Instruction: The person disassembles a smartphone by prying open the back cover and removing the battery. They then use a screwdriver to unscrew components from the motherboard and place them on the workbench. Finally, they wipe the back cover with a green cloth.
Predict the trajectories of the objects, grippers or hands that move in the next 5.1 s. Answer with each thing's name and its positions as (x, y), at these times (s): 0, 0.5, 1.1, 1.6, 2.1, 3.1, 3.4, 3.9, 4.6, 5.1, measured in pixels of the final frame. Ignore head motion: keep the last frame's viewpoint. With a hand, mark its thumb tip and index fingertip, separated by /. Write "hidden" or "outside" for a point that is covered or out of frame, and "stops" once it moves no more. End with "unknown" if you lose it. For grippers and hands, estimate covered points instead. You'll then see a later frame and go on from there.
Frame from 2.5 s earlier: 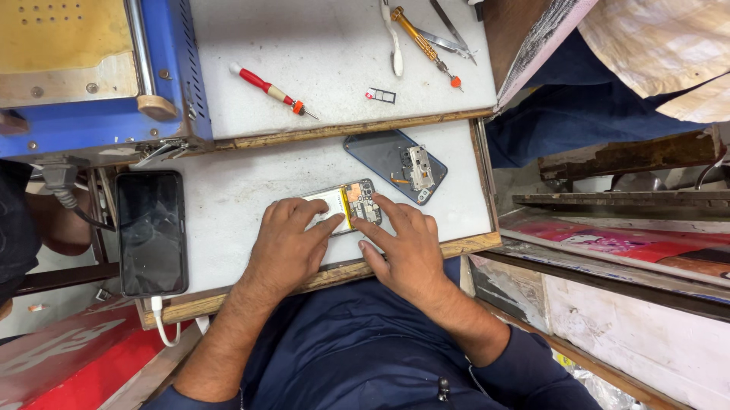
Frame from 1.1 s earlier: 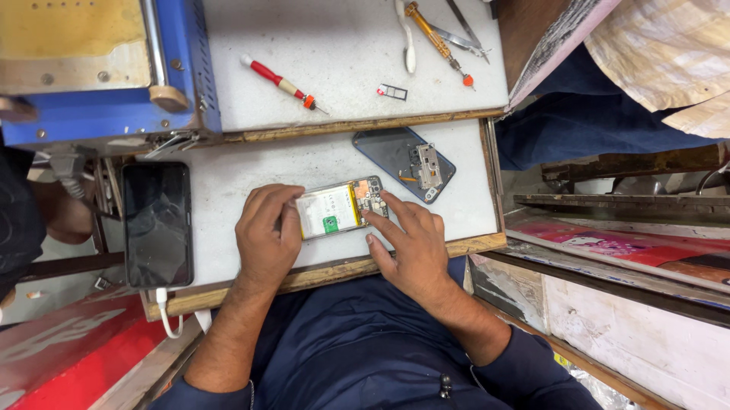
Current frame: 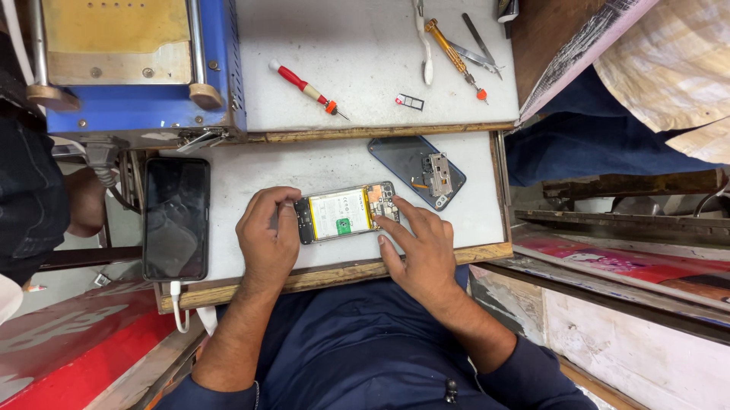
white phone battery with yellow edges: (340, 214) (340, 214) (340, 214) (339, 210) (338, 210) (339, 209) (340, 207) (340, 195) stops
left hand: (286, 203)/(294, 193) (289, 202)/(297, 193) (315, 212)/(317, 199) (348, 235)/(341, 222) (351, 242)/(345, 224) (351, 242)/(342, 228) (352, 236)/(337, 235) (343, 210)/(325, 220) (339, 192)/(333, 204) (338, 192)/(331, 203)

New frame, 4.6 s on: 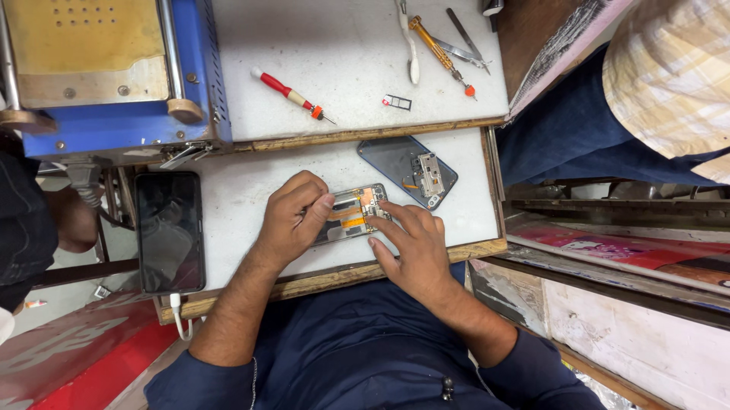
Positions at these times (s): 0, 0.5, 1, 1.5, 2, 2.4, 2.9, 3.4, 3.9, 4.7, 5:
white phone battery with yellow edges: (331, 198) (333, 197) (337, 215) (335, 213) stops
left hand: (331, 197)/(325, 209) (330, 197)/(323, 207) (342, 236)/(330, 236) (345, 234)/(336, 224) (314, 243)/(310, 223) (306, 247)/(301, 231) (331, 251)/(331, 231) (344, 248)/(343, 230) (345, 249)/(365, 226) (350, 249)/(364, 226) (355, 249)/(363, 222)

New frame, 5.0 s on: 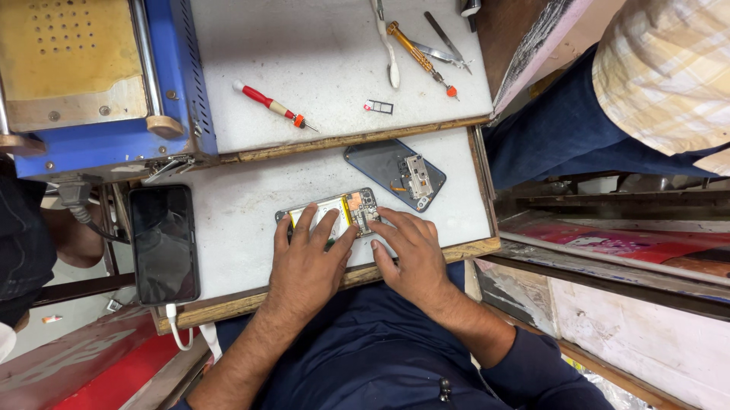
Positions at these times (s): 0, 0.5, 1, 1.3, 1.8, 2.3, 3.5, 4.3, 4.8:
opened smartphone body: (327, 219) (328, 219) (329, 218) (332, 217) (337, 202) (333, 212) (337, 221) stops
left hand: (347, 254)/(354, 226) (341, 255)/(356, 230) (346, 253)/(351, 223) (346, 247)/(340, 212) (333, 241)/(340, 200) (324, 202)/(319, 174) (360, 244)/(313, 173) stops
right hand: (376, 245)/(371, 222) (375, 245)/(373, 222) (377, 245)/(372, 222) (377, 238)/(382, 199) (378, 219)/(382, 174) (356, 208)/(346, 192) (361, 218)/(355, 207) stops

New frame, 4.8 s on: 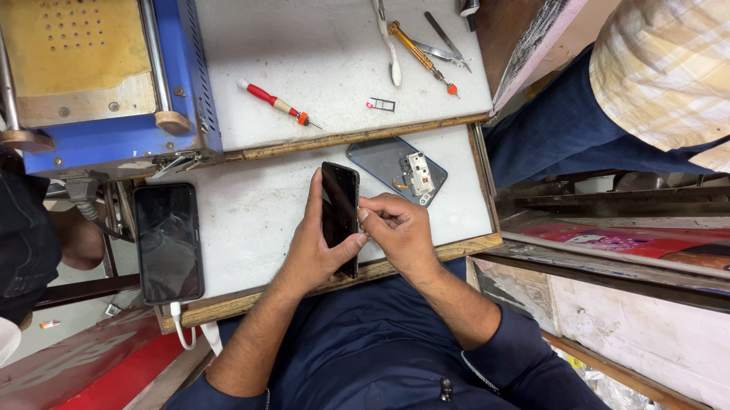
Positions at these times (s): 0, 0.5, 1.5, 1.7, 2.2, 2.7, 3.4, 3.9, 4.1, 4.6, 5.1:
left hand: (365, 238)/(318, 169) (365, 238)/(318, 168) (368, 237)/(320, 168) (365, 228)/(318, 170) (323, 212)/(322, 179) (322, 212)/(324, 179) (320, 213)/(323, 181) (318, 213)/(325, 184) (318, 215)/(329, 189) stops
right hand: (364, 214)/(358, 203) (364, 213)/(357, 203) (367, 212)/(359, 202) (369, 210)/(361, 196) (373, 200)/(362, 186) (374, 203)/(363, 188) (372, 205)/(362, 188) (373, 207)/(365, 189) (369, 205)/(361, 188) (366, 203)/(359, 185) (365, 203)/(358, 182)

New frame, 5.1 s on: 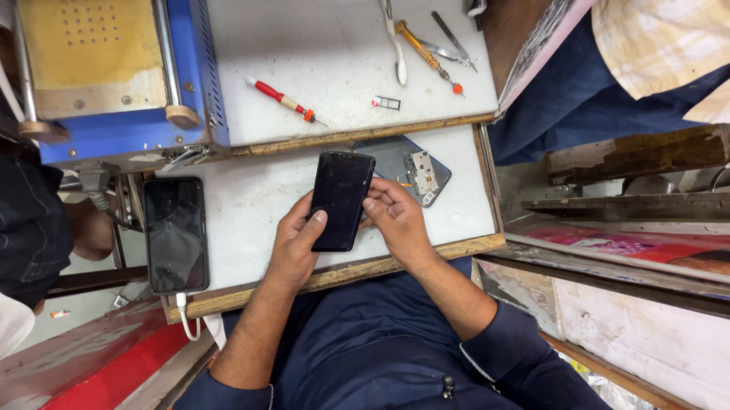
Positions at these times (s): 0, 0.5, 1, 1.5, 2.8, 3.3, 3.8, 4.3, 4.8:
opened smartphone body: (340, 202) (337, 207) (337, 212) (340, 214) (316, 194) (338, 194) (336, 204) stops
left hand: (324, 212)/(332, 186) (321, 227)/(341, 205) (337, 247)/(342, 220) (336, 244)/(333, 232) (276, 189)/(284, 195) (316, 217)/(313, 215) (334, 231)/(332, 227) (337, 245)/(334, 238) (337, 243)/(333, 237)
right hand: (368, 200)/(362, 179) (404, 192)/(402, 166) (405, 215)/(397, 190) (401, 225)/(393, 200) (380, 224)/(374, 202) (393, 223)/(395, 195) (410, 222)/(410, 198) (381, 236)/(371, 196) (405, 197)/(387, 180)

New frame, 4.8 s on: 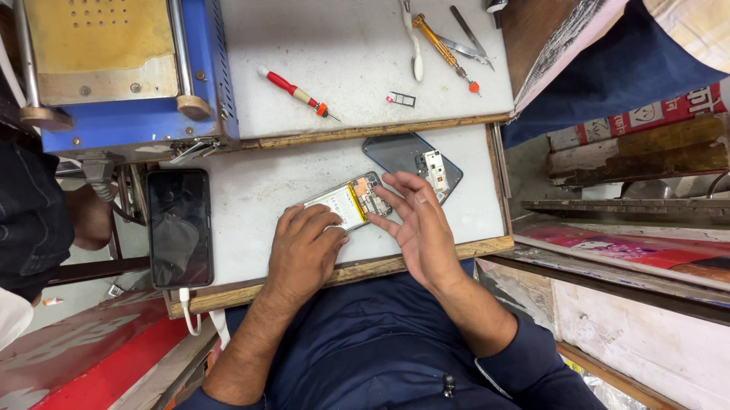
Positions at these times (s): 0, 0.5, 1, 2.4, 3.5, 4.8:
opened smartphone body: (343, 206) (342, 207) (338, 215) (339, 217) (337, 210) (359, 201)
white phone battery with yellow edges: (336, 208) (339, 207) (325, 194) (272, 239) (431, 161) (431, 162)
left hand: (343, 240)/(340, 234) (339, 230)/(337, 225) (305, 199)/(311, 199) (296, 228)/(284, 218) (331, 245)/(329, 205) (363, 199)/(364, 186)
right hand: (416, 196)/(397, 178) (381, 231)/(374, 201) (368, 234)/(372, 196) (371, 248)/(363, 221) (465, 204)/(454, 178) (397, 167)/(360, 145)

